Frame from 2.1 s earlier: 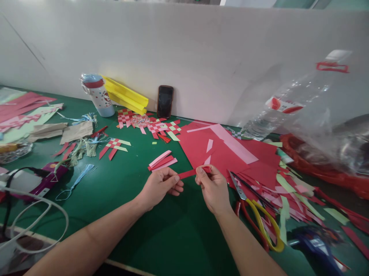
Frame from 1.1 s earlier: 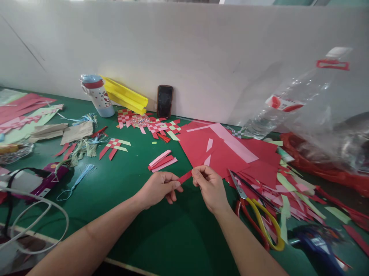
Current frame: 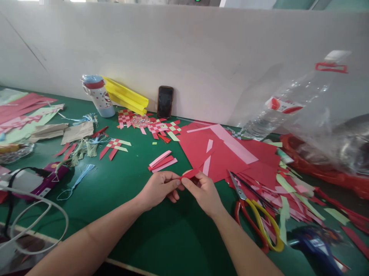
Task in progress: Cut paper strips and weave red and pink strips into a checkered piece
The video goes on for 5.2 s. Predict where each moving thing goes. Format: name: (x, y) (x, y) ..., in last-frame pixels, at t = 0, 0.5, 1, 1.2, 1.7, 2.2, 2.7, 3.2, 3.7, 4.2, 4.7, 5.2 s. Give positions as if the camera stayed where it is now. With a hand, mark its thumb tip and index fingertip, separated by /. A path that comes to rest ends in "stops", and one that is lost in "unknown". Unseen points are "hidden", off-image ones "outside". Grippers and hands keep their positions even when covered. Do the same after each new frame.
folded red paper strip: (188, 175) (187, 176) (173, 166) (166, 162) (162, 162) stops
red paper strip: (208, 155) (208, 155) (208, 155) (206, 157) (199, 161) (182, 182) (188, 175) (183, 183) (186, 180) (184, 176) (187, 179) (187, 179)
left hand: (185, 180)/(183, 184) (185, 182)/(182, 188) (166, 169)/(168, 173) (160, 167)/(162, 169) (160, 167)/(164, 158) (180, 184)/(182, 177) (181, 176)/(177, 187) (184, 182)/(180, 181) (186, 181)/(187, 189) (184, 180)/(183, 191) (187, 186)/(184, 181) (186, 183)/(183, 188)
right hand: (183, 177)/(184, 178) (196, 169)/(195, 176) (202, 169)/(203, 159) (196, 173)/(196, 166) (193, 173)/(190, 175) (191, 179)/(187, 179) (204, 165)/(205, 160) (187, 180)/(182, 177) (194, 173)/(192, 172) (191, 176)/(190, 168) (191, 173)/(189, 178) (189, 175)/(187, 174)

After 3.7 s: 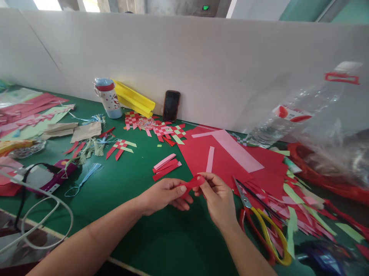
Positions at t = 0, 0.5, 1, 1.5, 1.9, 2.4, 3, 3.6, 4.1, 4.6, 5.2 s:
red paper strip: (193, 184) (191, 180) (193, 183) (194, 183) (196, 180) (198, 183) (198, 181) (203, 184) stops
left hand: (191, 185)/(192, 193) (190, 184)/(188, 195) (192, 190)/(189, 185) (191, 188)/(187, 192) (192, 191)/(186, 190) stops
right hand: (199, 178)/(197, 176) (196, 180)/(195, 172) (196, 178)/(193, 182) (194, 180)/(191, 179) (193, 179)/(195, 189) (188, 185)/(189, 186) (190, 181)/(189, 188) (192, 179)/(190, 186) (189, 180)/(189, 187) stops

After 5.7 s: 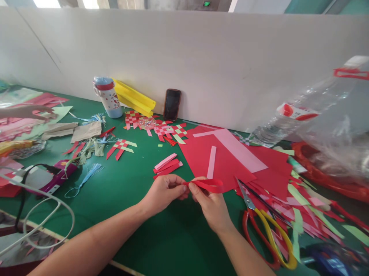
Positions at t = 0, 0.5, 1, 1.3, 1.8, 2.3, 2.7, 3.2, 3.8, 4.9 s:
red paper strip: (205, 185) (206, 185) (202, 181) (200, 180) (200, 180) (200, 181) (197, 180) (199, 180) stops
left hand: (191, 188)/(187, 189) (191, 187)/(187, 190) (190, 189)/(184, 190) (191, 188)/(185, 189) (192, 187)/(184, 189) (193, 186)/(187, 192) (191, 185)/(185, 191) (191, 187)/(186, 191) (190, 188)/(186, 192) (188, 180)/(191, 184)
right hand: (190, 182)/(189, 186) (190, 182)/(189, 187) (195, 179)/(194, 188) (203, 176)/(201, 184) (203, 176)/(200, 185) (198, 178)/(194, 185) (203, 176)/(202, 183) (196, 179)/(195, 182) (210, 174)/(208, 177) (205, 177)/(203, 177)

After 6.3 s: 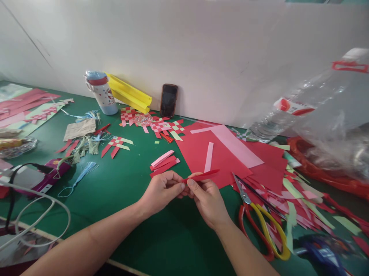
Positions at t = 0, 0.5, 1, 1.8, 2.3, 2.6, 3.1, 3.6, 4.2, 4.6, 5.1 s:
red paper strip: (200, 177) (200, 177) (194, 176) (194, 177) (193, 179) (195, 178) (192, 179) (195, 179) (196, 177) (196, 177) (195, 180)
right hand: (189, 179)/(187, 182) (189, 178)/(188, 181) (206, 169)/(208, 171) (205, 171)/(207, 176) (190, 180)/(189, 184) (191, 177)/(191, 184) (201, 171)/(201, 178) (187, 180)/(188, 184) (199, 172)/(199, 177) (199, 171)/(199, 177) (186, 181)/(188, 187)

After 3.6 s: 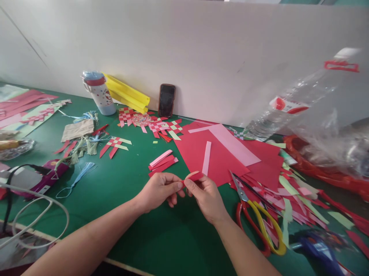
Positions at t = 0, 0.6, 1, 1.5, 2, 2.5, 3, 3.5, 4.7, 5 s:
red paper strip: (193, 178) (193, 175) (193, 176) (193, 179) (188, 180) (189, 178) (171, 169) stops
narrow pink paper strip: (206, 165) (206, 165) (206, 165) (206, 165) (206, 165) (206, 165) (206, 165) (200, 170) (187, 182) (192, 179)
left hand: (186, 182)/(183, 190) (186, 184)/(183, 187) (184, 180)/(182, 187) (187, 186)/(183, 189) (186, 185)/(182, 190) (181, 182)/(179, 187) (163, 170)/(165, 171) (166, 170)/(171, 162) (184, 187)/(184, 166) (179, 179)/(179, 183)
right hand: (185, 178)/(186, 182) (197, 170)/(197, 176) (197, 170)/(197, 175) (184, 179)/(186, 186) (196, 172)/(196, 179) (204, 167)/(201, 169) (199, 175)/(202, 167) (200, 175)/(197, 174) (193, 184)/(191, 174) (197, 181)/(196, 168)

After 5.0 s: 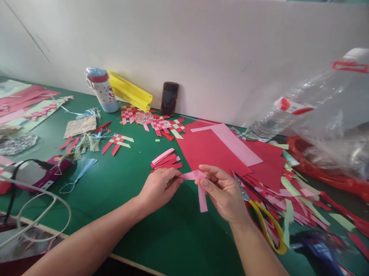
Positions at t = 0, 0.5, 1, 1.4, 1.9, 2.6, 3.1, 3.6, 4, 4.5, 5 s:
narrow pink paper strip: (199, 177) (197, 174) (192, 182) (190, 177) (188, 178) (184, 171) (198, 174) (201, 176) stops
left hand: (181, 178)/(181, 181) (177, 174)/(177, 177) (182, 175)/(183, 178) (187, 181)/(193, 179) (191, 186)/(183, 164) (185, 180)/(178, 154) (193, 194)/(192, 183) (191, 182)/(185, 183) (191, 183)/(187, 184) (190, 182)/(187, 183) (190, 180)/(184, 183)
right hand: (200, 179)/(198, 167) (194, 178)/(194, 167) (189, 188)/(185, 185) (190, 177)/(189, 178) (185, 181)/(186, 183) (185, 182)/(186, 172) (194, 174)/(193, 175) (187, 177)/(186, 180) stops

